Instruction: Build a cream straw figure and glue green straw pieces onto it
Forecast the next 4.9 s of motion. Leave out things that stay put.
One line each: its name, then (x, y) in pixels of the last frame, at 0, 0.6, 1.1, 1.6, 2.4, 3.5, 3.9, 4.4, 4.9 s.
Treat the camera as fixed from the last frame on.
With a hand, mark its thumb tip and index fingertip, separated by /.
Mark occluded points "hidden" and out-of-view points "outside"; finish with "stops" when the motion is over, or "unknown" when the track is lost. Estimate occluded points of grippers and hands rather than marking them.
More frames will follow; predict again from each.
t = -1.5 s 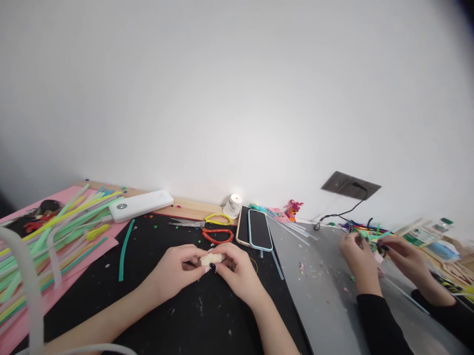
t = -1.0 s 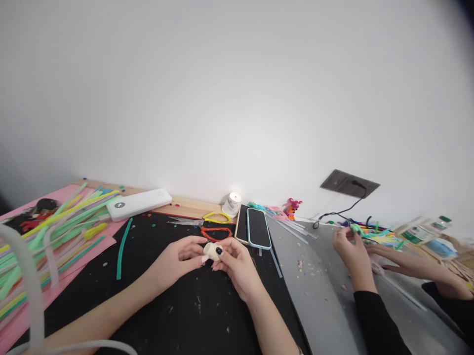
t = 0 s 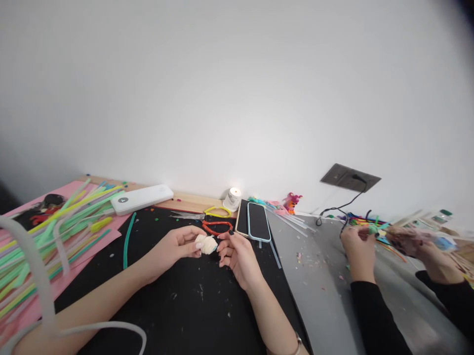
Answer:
left hand: (205, 242)/(206, 238) (208, 245)/(207, 242) (208, 252)/(212, 253) (209, 258)/(217, 236) (203, 245)/(207, 238) (208, 247)/(212, 231) (210, 249)/(216, 231) (209, 246)/(213, 237) (206, 239)/(212, 233)
right hand: (229, 232)/(221, 238) (211, 253)/(209, 240) (209, 258)/(211, 254) (211, 250)/(220, 248) (217, 243)/(220, 245) (217, 241)/(215, 241) (212, 243)/(214, 245) (211, 244)/(217, 235) (212, 251)/(213, 232)

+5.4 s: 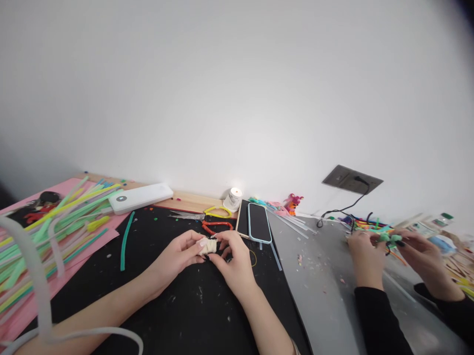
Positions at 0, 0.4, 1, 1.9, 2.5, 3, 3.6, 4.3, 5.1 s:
cream straw figure: (207, 246) (206, 249) (212, 262) (207, 256) (207, 258) (206, 256) (207, 253) stops
left hand: (207, 240)/(207, 243) (209, 244)/(207, 247) (210, 263)/(210, 253) (209, 254)/(214, 248) (210, 261)/(215, 258) (208, 260)/(211, 248) (207, 256)/(208, 242) (203, 256)/(212, 241) (207, 255)/(217, 242)
right hand: (214, 254)/(214, 240) (216, 251)/(208, 241) (227, 242)/(221, 249) (216, 250)/(214, 248) (211, 251)/(215, 254) (211, 250)/(215, 252) (208, 255)/(209, 246) (208, 257)/(209, 248) (213, 252)/(212, 247)

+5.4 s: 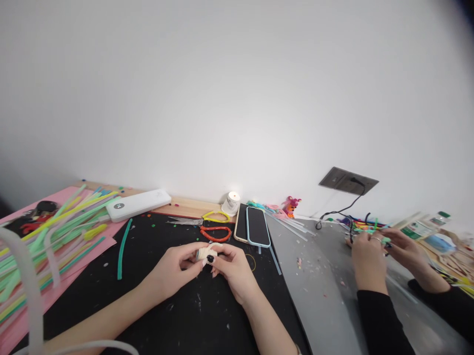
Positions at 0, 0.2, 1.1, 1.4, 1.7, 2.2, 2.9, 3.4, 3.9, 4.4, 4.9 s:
right hand: (208, 260)/(208, 253) (210, 258)/(208, 253) (210, 261)/(208, 253) (209, 261)/(209, 253) (210, 262)/(209, 252) (207, 264)/(210, 251) (207, 263)/(211, 253) (218, 253)/(220, 243) (295, 242)/(301, 233) (296, 243)/(316, 244) (278, 237)/(274, 242)

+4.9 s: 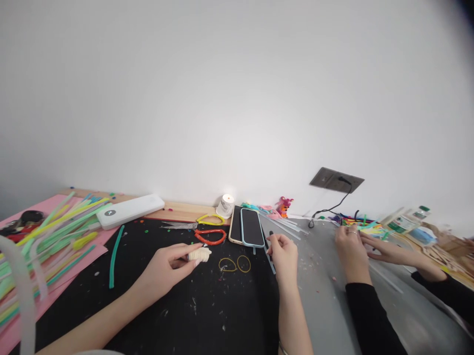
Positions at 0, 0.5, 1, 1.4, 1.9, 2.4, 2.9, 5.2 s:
pink hot glue gun: hidden (400, 264) (400, 264) (400, 264) (294, 258) (294, 255) (250, 246) hidden
left hand: (198, 259)/(204, 246) (197, 259)/(204, 246) (196, 258)/(204, 245) (196, 258)/(204, 245) (196, 260)/(204, 245) (197, 258)/(204, 244) (198, 257)/(204, 242) (203, 267)/(207, 250)
right hand: (271, 237)/(268, 242) (262, 236)/(258, 242) (257, 236)/(254, 244) (263, 247)/(257, 244) (317, 264)/(300, 248) (308, 264)/(298, 250) (257, 264)/(247, 253) unknown

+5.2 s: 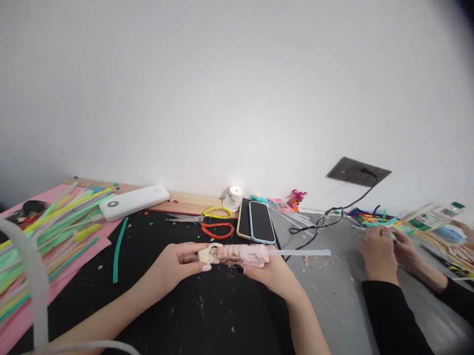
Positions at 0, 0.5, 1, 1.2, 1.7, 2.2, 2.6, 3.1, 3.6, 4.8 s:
pink hot glue gun: hidden hidden (243, 257) (244, 256) (243, 257) (243, 255) (244, 254) (245, 253) (245, 251) (247, 249)
left hand: (210, 266)/(214, 246) (210, 265)/(214, 246) (210, 266)/(214, 246) (210, 267)/(215, 247) (211, 268)/(216, 248) (211, 270)/(219, 253) stops

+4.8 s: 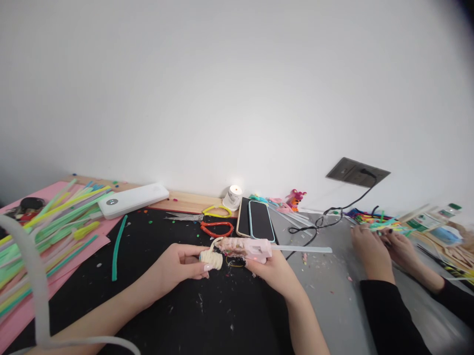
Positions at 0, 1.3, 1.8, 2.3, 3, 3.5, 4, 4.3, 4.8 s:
cream straw figure: (211, 259) (211, 258) (211, 257) (210, 257) (211, 257) (210, 256) (209, 256) (208, 256) (206, 250)
pink hot glue gun: (247, 248) (250, 243) (244, 247) (251, 243) (248, 244) (250, 242) (278, 228) (289, 238) (288, 241)
left hand: (211, 265)/(216, 252) (212, 261)/(216, 252) (213, 260)/(216, 254) (212, 259)/(216, 253) (213, 259)/(216, 253) (212, 259)/(215, 253) (211, 258)/(215, 251) (210, 257)/(215, 251) (206, 253)/(212, 245)
right hand: (247, 263)/(235, 247) (248, 255)/(240, 250) (244, 258)/(235, 251) (248, 254)/(241, 250) (247, 256)/(238, 247) (248, 253)/(240, 248) (277, 239)/(274, 234) (297, 249)/(292, 237) (289, 250)/(287, 236)

